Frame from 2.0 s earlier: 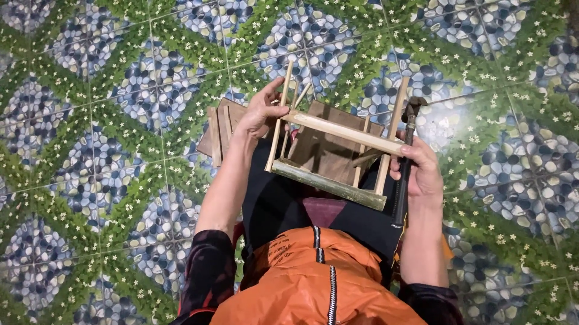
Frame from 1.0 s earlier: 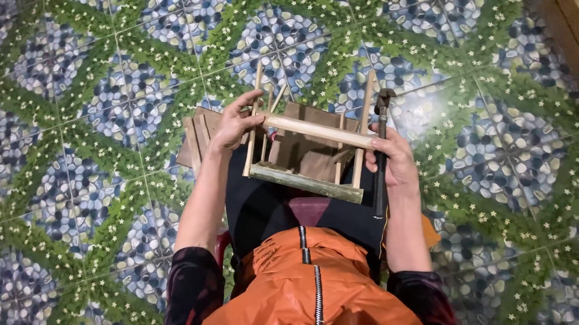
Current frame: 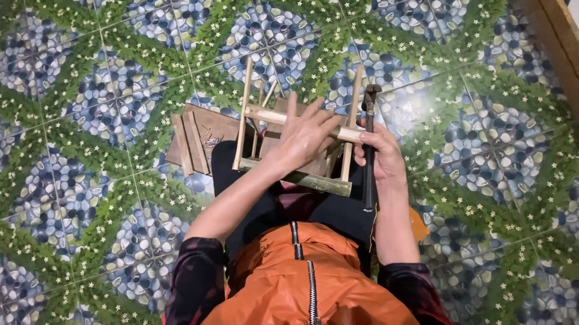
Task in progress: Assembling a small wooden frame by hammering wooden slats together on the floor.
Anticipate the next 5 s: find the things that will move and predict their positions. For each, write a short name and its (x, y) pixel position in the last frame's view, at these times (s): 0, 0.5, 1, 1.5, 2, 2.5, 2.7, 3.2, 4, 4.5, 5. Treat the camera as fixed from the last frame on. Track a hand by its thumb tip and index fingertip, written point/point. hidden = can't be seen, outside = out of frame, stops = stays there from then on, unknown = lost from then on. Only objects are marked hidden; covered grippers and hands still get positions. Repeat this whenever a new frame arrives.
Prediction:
pale loose bamboo slat: (303, 125) (303, 122) (304, 118) (304, 115) (303, 115) (303, 117) (303, 117) (305, 118) (306, 117) (300, 111) (300, 112)
left hand: (331, 141)/(340, 121) (338, 140)/(344, 118) (338, 132)/(341, 114) (335, 127)/(339, 109) (334, 128)/(338, 109) (334, 131)/(338, 113) (334, 132)/(338, 112) (340, 133)/(341, 110) (343, 133)/(347, 109) (333, 125)/(339, 104) (334, 127)/(341, 107)
right hand: (358, 137)/(358, 122) (360, 132)/(356, 122) (368, 122)/(365, 128) (349, 138)/(358, 129) stops

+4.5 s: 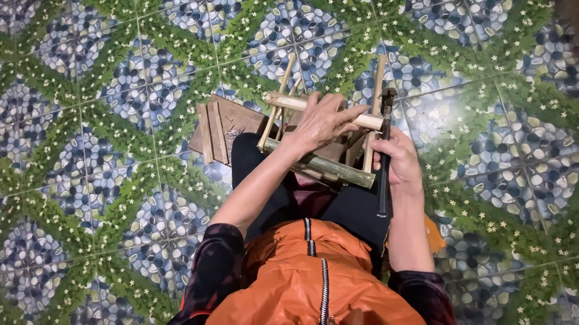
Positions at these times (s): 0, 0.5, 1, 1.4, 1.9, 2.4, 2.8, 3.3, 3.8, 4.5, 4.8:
small wooden slat frame: (324, 134) (323, 133) (324, 134) (324, 134) (325, 135) (324, 135) (326, 135) (325, 134) (328, 130) (322, 110) (317, 110)
pale loose bamboo slat: (324, 110) (324, 110) (321, 109) (320, 109) (326, 112) (321, 113) (286, 79) (273, 82) (270, 74) (255, 86) (263, 93)
left hand: (356, 127)/(365, 105) (357, 128)/(367, 109) (355, 128)/(367, 109) (354, 128)/(367, 110) (355, 132)/(369, 110) (332, 127)/(341, 106) (290, 89)/(288, 80) (284, 94)/(280, 97) (285, 96)/(279, 87) (281, 123)/(264, 86) (290, 132)/(273, 95)
right hand: (369, 142)/(377, 134) (368, 142)/(377, 133) (381, 124)/(379, 135) (377, 128)/(378, 133) (378, 129)/(381, 133) (376, 130)/(379, 132) (364, 140)/(376, 133) (365, 143)/(378, 130) (370, 147)/(387, 123) (366, 144)/(386, 132) (362, 145)/(380, 137)

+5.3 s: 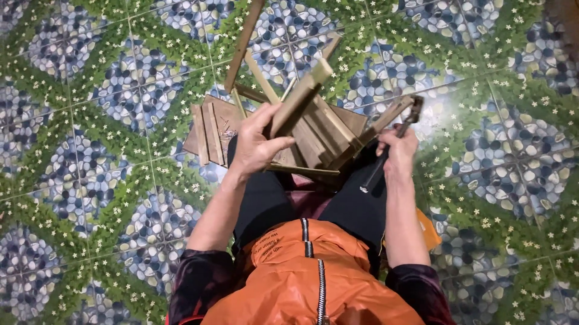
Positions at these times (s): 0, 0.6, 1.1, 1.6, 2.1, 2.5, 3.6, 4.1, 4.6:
small wooden slat frame: (308, 108) (316, 104) (310, 104) (307, 103) (306, 97) (309, 100) (321, 108) (312, 97) (299, 96)
black-handled claw hammer: (391, 144) (370, 149) (349, 160) (332, 161) (331, 156) (330, 161) (329, 159) (336, 149) (351, 142)
pale loose bamboo slat: (289, 108) (345, 127) (342, 126) (330, 118) (193, 115) (202, 129) (203, 138) stops
left hand: (297, 140)/(289, 111) (331, 155)/(334, 124) (332, 150)/(338, 119) (331, 148)/(333, 113) (210, 124)/(202, 112) (212, 136)/(213, 138) (257, 122)/(244, 84) (266, 98)/(266, 88) (246, 91)/(250, 82)
right hand: (379, 137)/(393, 127) (346, 156)/(364, 141) (332, 160)/(342, 141) (309, 151)/(311, 142) (313, 156)/(312, 151) (311, 157)/(313, 151) (311, 156)/(311, 148) (318, 142)/(313, 138) (335, 129)/(340, 122)

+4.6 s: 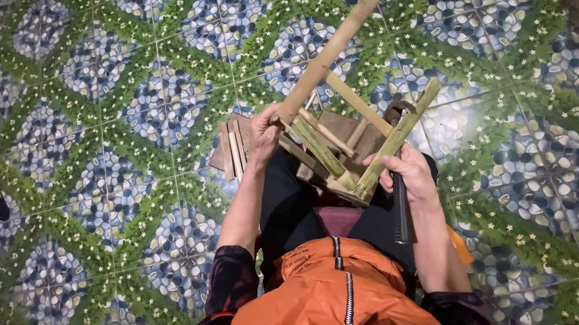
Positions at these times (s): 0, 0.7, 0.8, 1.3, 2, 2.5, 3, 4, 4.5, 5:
small wooden slat frame: (342, 122) (330, 124) (333, 124) (336, 123) (325, 125) (327, 127) (327, 134) (330, 131) (333, 130) (326, 133)
black-handled claw hammer: (398, 169) (386, 177) (386, 177) (388, 171) (413, 158) (407, 173) (410, 173) (394, 202) (389, 204) (387, 205)
left hand: (287, 117)/(292, 109) (353, 122)/(358, 116) (355, 122)/(359, 115) (341, 125)/(358, 117) (325, 134)/(336, 130) (333, 141)/(336, 138) (328, 148)/(341, 145) (324, 155)/(337, 154) (292, 144)/(274, 122) (277, 124)/(282, 114)
right hand: (381, 155)/(384, 148) (370, 156)/(375, 156) (368, 158)/(373, 160) (377, 153)/(384, 157) (405, 142)/(413, 143) (397, 160)/(401, 154) (399, 155)/(407, 152) (379, 191)/(372, 183) (374, 193)/(368, 184) (374, 195)/(369, 184)

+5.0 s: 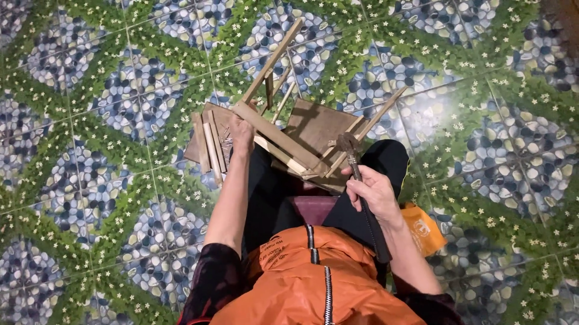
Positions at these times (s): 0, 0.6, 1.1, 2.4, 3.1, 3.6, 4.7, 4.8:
small wooden slat frame: (303, 122) (293, 109) (294, 104) (294, 118) (295, 117) (297, 117) stops
black-handled claw hammer: (362, 192) (374, 185) (377, 172) (366, 155) (367, 169) (346, 159) hidden hidden
left hand: (254, 114)/(258, 103) (242, 93)/(244, 80) (286, 124)/(281, 115) (294, 147)/(286, 140) (305, 143)/(301, 146) (308, 152)/(303, 153) (311, 160)/(302, 157) (310, 159)/(302, 156)
right hand: (349, 183)/(345, 172) (362, 177)/(358, 162) (365, 166)/(368, 148) (360, 157)/(359, 144) (357, 168)/(357, 156) (332, 147)/(331, 153) (312, 141)/(316, 149) (312, 142)/(318, 151)

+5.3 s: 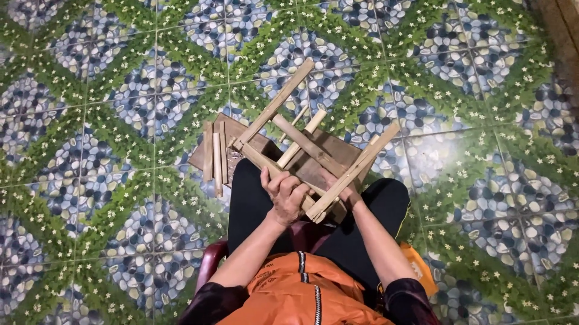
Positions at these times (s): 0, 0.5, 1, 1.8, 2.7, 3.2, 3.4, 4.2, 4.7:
right hand: (316, 175)/(320, 182) (315, 174)/(319, 184) (313, 170)/(317, 182) (314, 173)/(320, 184) (315, 172)/(318, 186) (316, 172)/(321, 185) (313, 171)/(318, 184) (376, 170)/(373, 178) (345, 181)/(365, 174)

